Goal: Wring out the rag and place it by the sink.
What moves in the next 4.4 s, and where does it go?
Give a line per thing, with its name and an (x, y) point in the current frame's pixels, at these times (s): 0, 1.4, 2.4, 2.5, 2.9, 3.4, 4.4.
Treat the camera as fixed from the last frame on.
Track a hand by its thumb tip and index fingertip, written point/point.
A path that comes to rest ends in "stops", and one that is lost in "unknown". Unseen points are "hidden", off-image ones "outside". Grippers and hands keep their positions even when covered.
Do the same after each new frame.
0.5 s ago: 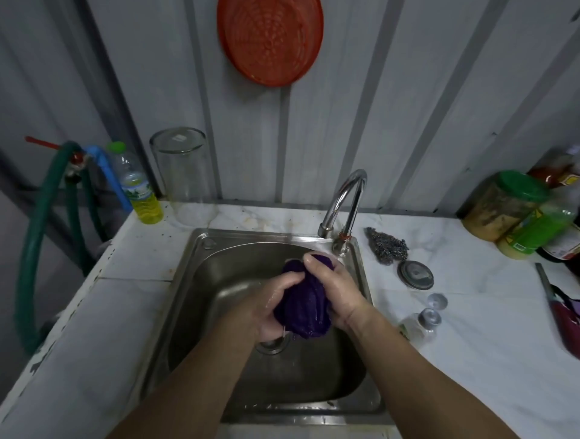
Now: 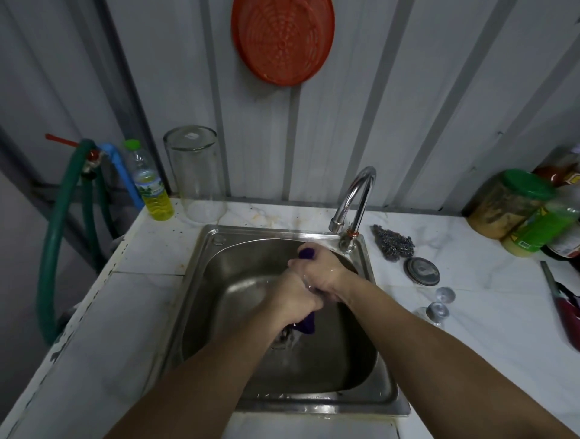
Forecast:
dark purple rag: (306, 294) (309, 280) (314, 283) (314, 280) (317, 274) (297, 274) (359, 365)
left hand: (318, 301)/(312, 287) (295, 253)/(299, 244) (329, 301)/(319, 303) (324, 298)/(319, 298) (316, 290)/(312, 294) (312, 275)/(309, 268) (339, 332)/(342, 318)
right hand: (286, 266)/(294, 261) (319, 253)/(310, 265) (301, 249)/(303, 256) (300, 246)/(303, 256) (308, 251)/(307, 261) (302, 259)/(301, 260) (383, 350)/(381, 339)

